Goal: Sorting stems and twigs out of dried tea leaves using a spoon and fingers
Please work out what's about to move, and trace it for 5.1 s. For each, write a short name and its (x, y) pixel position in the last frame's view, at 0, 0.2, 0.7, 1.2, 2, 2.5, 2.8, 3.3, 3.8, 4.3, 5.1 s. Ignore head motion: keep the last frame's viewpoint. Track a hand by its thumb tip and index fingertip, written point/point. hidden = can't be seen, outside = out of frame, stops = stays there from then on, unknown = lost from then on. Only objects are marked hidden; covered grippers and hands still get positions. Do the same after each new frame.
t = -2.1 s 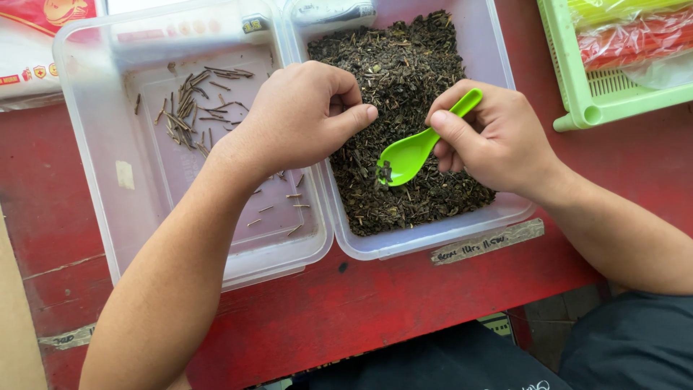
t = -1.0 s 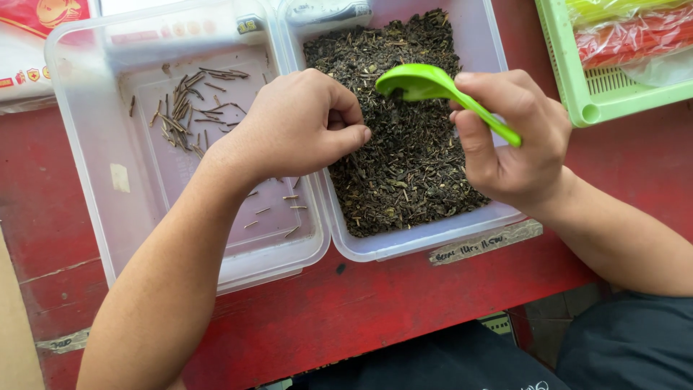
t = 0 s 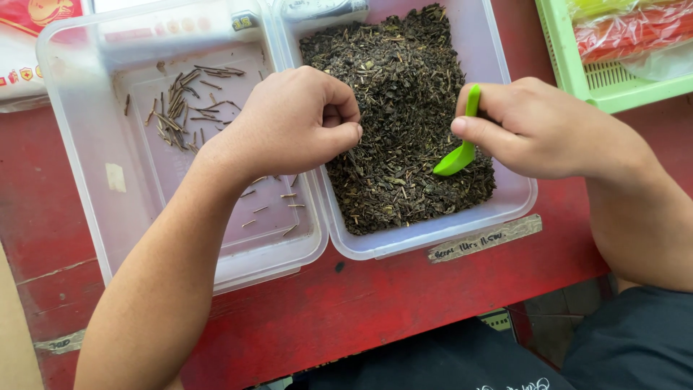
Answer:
green plastic spoon: (463, 146) (447, 137) (439, 108) (449, 80) (473, 124) (447, 142) (456, 105) (456, 129) (447, 100) (462, 79) (447, 105)
right hand: (456, 126)/(469, 135) (447, 123)/(455, 124) (446, 127)/(454, 115) (464, 104)/(463, 91) (488, 116)/(481, 107) (456, 131)/(454, 126) (478, 96)/(474, 94) (466, 112)/(468, 110) (469, 97)/(467, 91) (483, 88)/(482, 81) (470, 88)/(464, 88)

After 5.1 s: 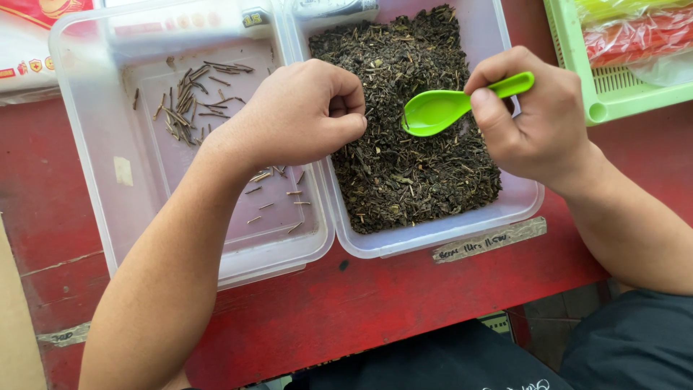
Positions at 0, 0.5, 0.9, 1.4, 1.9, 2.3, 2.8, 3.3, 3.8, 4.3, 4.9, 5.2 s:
green plastic spoon: (457, 104) (465, 98) (448, 104) (451, 101) (450, 104) (450, 104) (445, 103) (453, 105) (426, 122) (442, 84) (430, 98) (460, 78)
short brown tea stem: (406, 120) (407, 129) (392, 134) (393, 132) (392, 136) (391, 136) hidden hidden hidden hidden hidden hidden
left hand: (350, 121)/(344, 129) (350, 120)/(344, 128) (372, 122)/(352, 129) (300, 83)/(276, 95) (232, 159)/(234, 170) (386, 112)/(316, 149) (382, 125)/(356, 142) (267, 149)/(262, 159) (345, 124)/(331, 131) (354, 98)/(346, 88) (355, 92)/(342, 94) (355, 99)/(339, 97)
right hand: (481, 88)/(474, 88) (495, 73)/(487, 73) (473, 79)/(469, 81) (476, 78)/(469, 78) (476, 81)/(469, 83) (476, 82)/(468, 81) (475, 82)/(467, 81) (480, 97)/(464, 92) (446, 129)/(432, 118) (460, 114)/(449, 94) (451, 129)/(432, 101) (474, 108)/(461, 80)

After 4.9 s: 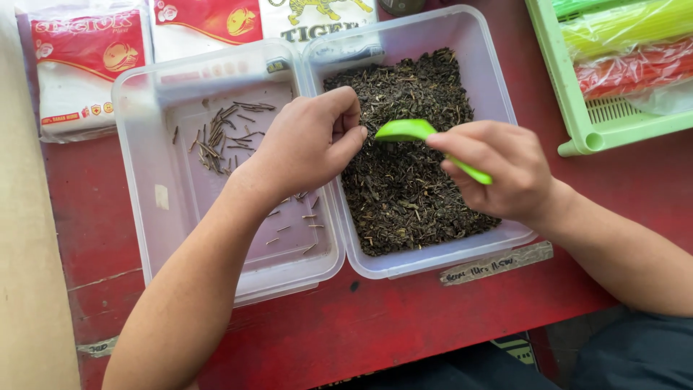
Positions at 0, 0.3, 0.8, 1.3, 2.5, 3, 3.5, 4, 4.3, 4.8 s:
green plastic spoon: (427, 135) (453, 118) (485, 127) (445, 171) (453, 143) (506, 170) (472, 179) (437, 134) (455, 113) (417, 151)
left hand: (362, 129)/(351, 131) (362, 135)/(348, 134) (360, 139)/(343, 139) (362, 139)/(348, 138) (365, 135)/(351, 136) (363, 136)/(349, 137) (362, 137)/(350, 136) (358, 117)/(339, 129) (360, 123)/(345, 130) (365, 146)/(350, 141)
right hand: (446, 162)/(429, 138) (466, 144)/(454, 120) (504, 112)/(491, 103) (437, 147)/(445, 156) (465, 111)/(468, 123) (498, 145)/(507, 157) (455, 154)/(468, 163) (429, 98)/(439, 105) (451, 79)/(472, 76) (418, 130)/(426, 129)

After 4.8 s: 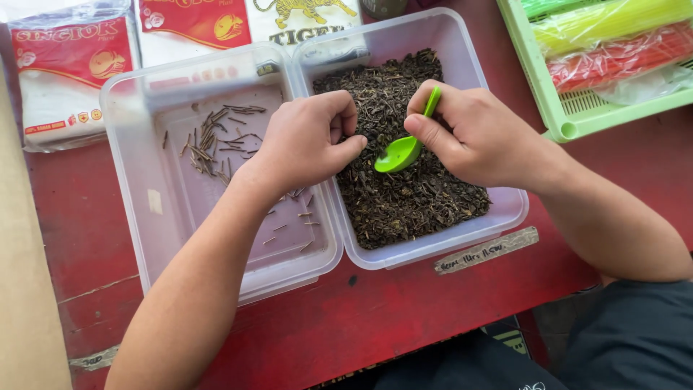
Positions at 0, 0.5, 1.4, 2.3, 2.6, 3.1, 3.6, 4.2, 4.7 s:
green plastic spoon: (409, 144) (409, 140) (421, 134) (431, 97) (391, 84) (414, 89) (435, 116) (436, 122) (433, 123)
short brown tea stem: hidden hidden hidden hidden hidden (371, 115) (393, 143) (394, 148) (393, 152)
left hand: (359, 143)/(344, 137) (363, 139)/(346, 134) (365, 149)/(360, 147) (337, 140)/(337, 147) (335, 137)/(333, 143) (340, 130)/(338, 142) (345, 132)/(344, 143) (280, 166)/(265, 183) (298, 159)/(272, 188)
right hand: (409, 124)/(417, 123) (420, 127)/(416, 133) (438, 127)/(436, 133) (449, 96)/(446, 93) (404, 74)/(401, 71) (431, 64)/(424, 74) (454, 92)/(448, 98) (456, 99)/(449, 103) (451, 98)/(443, 105)

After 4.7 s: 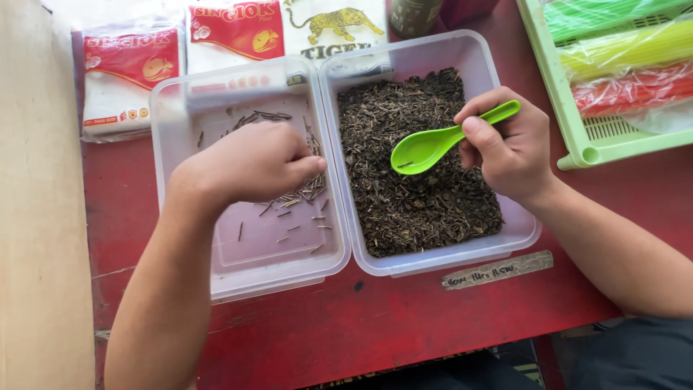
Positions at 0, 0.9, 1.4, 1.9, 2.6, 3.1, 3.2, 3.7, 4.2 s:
green plastic spoon: (446, 139) (468, 115) (458, 143) (465, 155) (470, 168) (483, 168) (499, 190) (428, 182) (459, 132)
left hand: (314, 164)/(288, 188) (376, 137)/(350, 160) (375, 138)/(343, 158) (375, 138)/(342, 158) (373, 137)/(341, 156) (373, 136)/(344, 157) (373, 134)/(344, 156) (370, 129)/(346, 157) (365, 134)/(335, 150)
right hand: (465, 115)/(456, 122) (477, 110)/(482, 113) (465, 116)/(465, 123) (464, 144)/(461, 144) (483, 151)/(471, 156) (497, 137)/(498, 158) (490, 150)/(497, 177) (412, 146)/(427, 170) (463, 107)/(472, 110)

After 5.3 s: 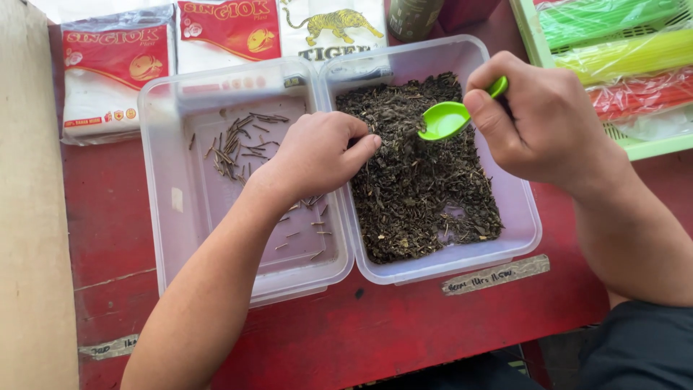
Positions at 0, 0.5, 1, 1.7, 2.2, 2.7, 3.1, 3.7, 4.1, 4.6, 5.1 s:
green plastic spoon: (458, 114) (431, 104) (449, 113) (452, 116) (444, 98) (432, 117) (450, 129) (460, 143) stops
left hand: (375, 141)/(344, 158) (377, 141)/(344, 158) (376, 145)/(348, 161) (376, 144)/(351, 159) (375, 144)/(353, 160) (374, 145)/(351, 160) (378, 147)/(362, 161) (378, 171)/(364, 165) (347, 161)/(364, 156) (361, 171)/(369, 165) (376, 156)/(361, 163)
right hand: (473, 94)/(479, 95) (454, 91)/(448, 89) (488, 91)/(479, 96) (489, 85)/(481, 94) (462, 98)/(464, 95) (452, 87)/(447, 98) (477, 123)/(467, 123) (487, 155)/(481, 144) (500, 155)/(497, 147) stops

